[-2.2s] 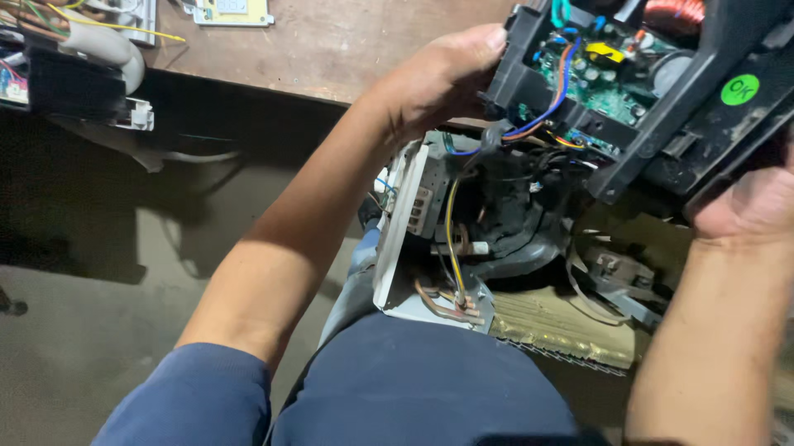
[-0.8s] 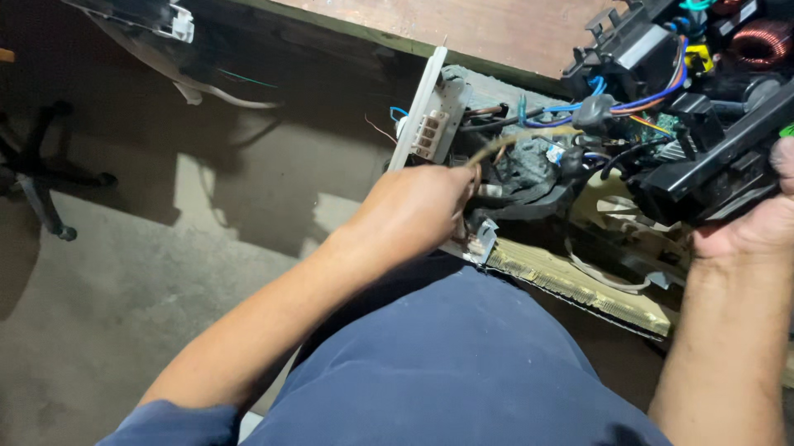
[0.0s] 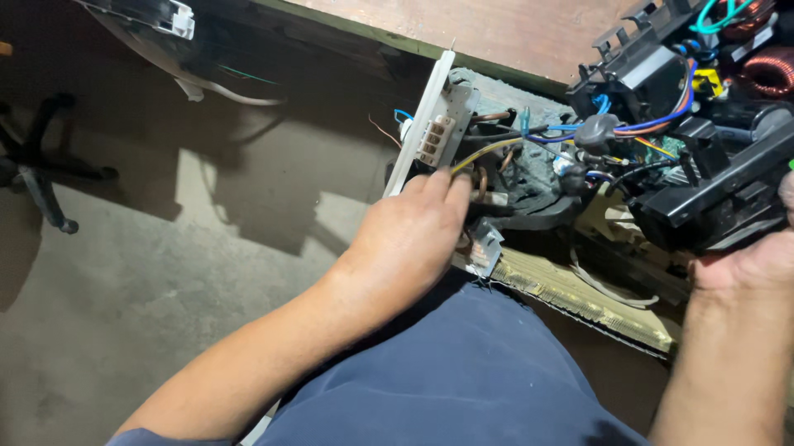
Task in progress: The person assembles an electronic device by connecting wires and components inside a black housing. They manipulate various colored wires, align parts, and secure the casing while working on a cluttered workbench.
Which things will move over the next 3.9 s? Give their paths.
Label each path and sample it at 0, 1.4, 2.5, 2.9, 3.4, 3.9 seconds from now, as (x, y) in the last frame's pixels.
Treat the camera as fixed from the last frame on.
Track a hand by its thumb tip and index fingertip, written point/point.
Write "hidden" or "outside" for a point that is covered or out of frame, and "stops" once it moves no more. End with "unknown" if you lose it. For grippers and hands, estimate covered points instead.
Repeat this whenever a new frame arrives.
black plastic circuit board housing: (701, 118) (586, 136) (560, 129) (560, 131) (574, 132) (583, 130)
blue, purple and orange wire bundle with black ferrite core: (597, 133) (490, 213) (492, 208) (495, 209) (501, 204) (501, 204)
left hand: (434, 230)/(460, 195) (484, 285)/(455, 250) (462, 253)/(467, 256) (465, 247)/(465, 251) (468, 267)/(457, 245) (438, 276)/(442, 242)
right hand: (791, 181)/(764, 139) (652, 203)/(675, 148) (643, 177)/(658, 119) (642, 174)/(653, 125) (649, 157)/(676, 114) (638, 179)/(689, 142)

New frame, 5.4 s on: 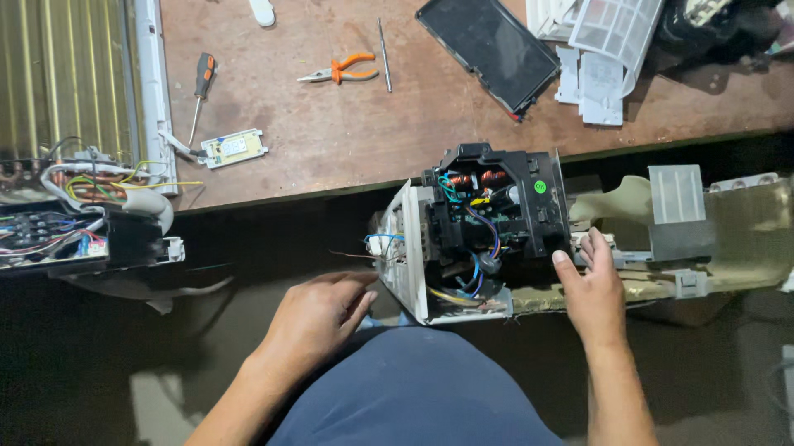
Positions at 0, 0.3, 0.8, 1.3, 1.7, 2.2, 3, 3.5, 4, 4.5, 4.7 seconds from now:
left hand: (373, 305)/(374, 289) (359, 308)/(365, 296) (339, 312)/(340, 295) (343, 307)/(348, 290) (350, 305)/(353, 289) (347, 309)/(349, 293) (370, 312)/(364, 315) (413, 337)/(413, 323) (449, 336)/(448, 320) (451, 298)/(447, 284) (421, 218)/(409, 237)
right hand: (562, 263)/(596, 235) (550, 264)/(578, 237) (569, 269)/(583, 241) (560, 337)/(565, 321) (561, 333)/(568, 322) (568, 327)/(572, 321) (605, 320)/(602, 312) (590, 280)/(588, 259) (554, 211)/(559, 187) (544, 198)/(534, 183) (548, 198)/(533, 181)

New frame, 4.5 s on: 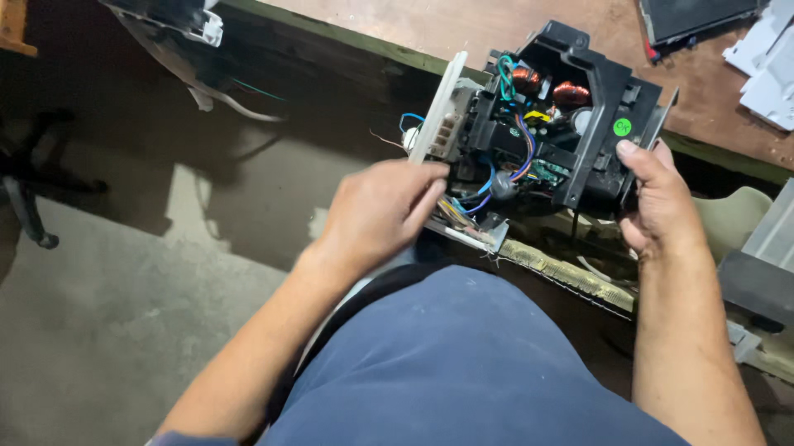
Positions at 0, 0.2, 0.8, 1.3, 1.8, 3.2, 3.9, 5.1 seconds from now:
black plastic circuit board housing: (571, 126) (569, 123) (650, 92) (655, 113) (614, 135) (591, 147) (588, 139) (561, 139)
blue, purple and orange wire bundle with black ferrite core: (504, 186) (504, 186) (504, 186) (504, 186) (526, 192) (450, 94) (478, 78) (426, 164)
left hand: (441, 194)/(447, 182) (455, 87)/(434, 109) (552, 1)/(552, 15) (484, 209)/(508, 149) (479, 214)/(461, 212) (428, 110)/(429, 113) (456, 93)/(472, 84) (416, 210)/(427, 206)
right hand: (623, 155)/(623, 137) (628, 156)/(625, 132) (706, 163)/(741, 98) (700, 189)/(699, 142) (669, 203)/(676, 149) (650, 201)/(653, 155) (652, 198)/(641, 165) (624, 208)/(633, 157)

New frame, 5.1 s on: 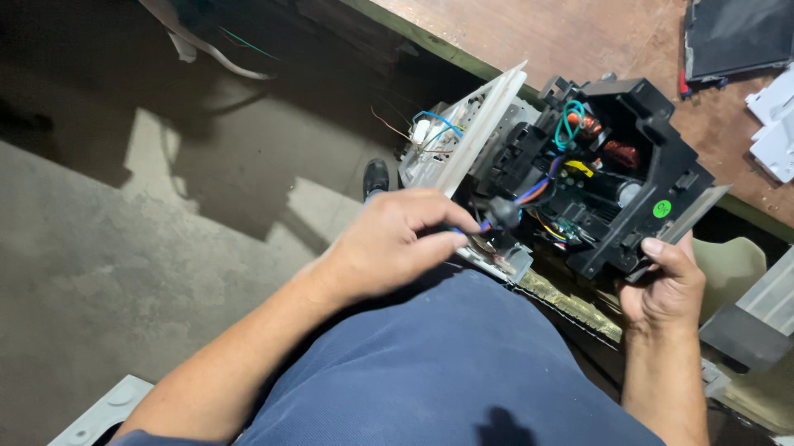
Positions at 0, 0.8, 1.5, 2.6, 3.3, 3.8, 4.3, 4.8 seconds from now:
black plastic circuit board housing: (608, 180) (616, 177) (619, 177) (603, 192) (608, 181) (638, 164) (691, 154) (696, 136)
blue, purple and orange wire bundle with black ferrite core: (501, 214) (517, 220) (507, 217) (509, 259) (521, 191) (549, 145) (569, 151) (579, 107)
left hand: (464, 245)/(474, 241) (482, 263)/(497, 253) (468, 258)/(486, 249) (471, 292)/(494, 288) (478, 212)/(490, 206) (512, 152)/(529, 146) (519, 169)/(535, 157) (541, 186)/(554, 155)
right hand: (651, 253)/(663, 200) (654, 251)/(667, 203) (662, 246)/(687, 188) (649, 262)/(665, 197) (654, 246)/(656, 200) (675, 227)/(693, 183) (726, 219)/outside (759, 184)/(788, 135)

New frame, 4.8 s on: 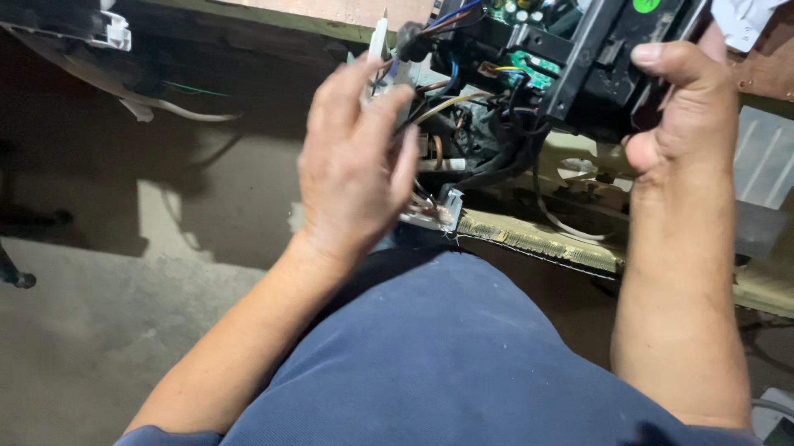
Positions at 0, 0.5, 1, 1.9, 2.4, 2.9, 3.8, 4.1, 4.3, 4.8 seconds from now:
black plastic circuit board housing: (577, 37) (554, 44) (536, 51) (529, 53) (525, 52) (524, 70) (524, 81) (551, 70) (603, 33) (535, 126)
blue, purple and orange wire bundle with black ferrite core: (413, 42) (424, 51) (424, 51) (424, 51) (416, 59) (423, 84) (423, 84) (423, 84) hidden hidden
left hand: (413, 131)/(405, 97) (492, 164)/(457, 152) (504, 162)/(485, 152) (489, 125)/(478, 135) (421, 61)/(415, 37) (446, 36)/(439, 13) (447, 69)/(427, 40) (465, 47)/(471, 24) (443, 40)/outside (436, 129)/(444, 136)
right hand: (646, 63)/(668, 4) (629, 47)/outside (609, 63)/(595, 51) (601, 51)/(574, 57) (584, 79)/(570, 72) (578, 119)/(583, 82) (577, 130)/(587, 82) (692, 74)/(616, 47) outside/(691, 21) (641, 152)/(623, 81)

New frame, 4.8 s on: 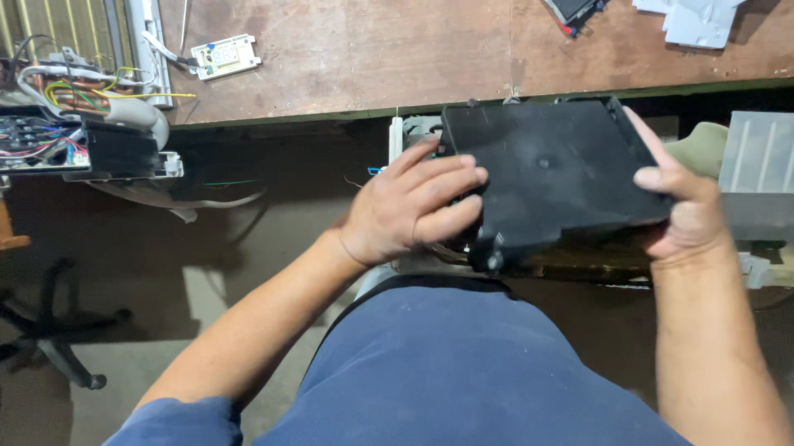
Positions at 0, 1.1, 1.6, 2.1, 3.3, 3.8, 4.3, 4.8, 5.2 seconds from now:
black plastic circuit board housing: (552, 180) (517, 179) (518, 176) (520, 171) (551, 149) (549, 166) (580, 176) (598, 176) (599, 172)
left hand: (468, 203)/(478, 211) (411, 235)/(387, 183) (411, 235)/(392, 173) (411, 232)/(394, 173) (399, 254)/(402, 235) (379, 256)/(389, 237) (301, 231)/(316, 221) (283, 227)/(300, 216) (288, 231)/(305, 219)
right hand: (652, 183)/(618, 116) (568, 198)/(563, 167) (559, 199)/(555, 170) (576, 190)/(567, 165) (634, 155)/(654, 128) (618, 211)/(657, 178) (629, 208)/(657, 197) (644, 200)/(671, 194) (644, 200)/(672, 195)

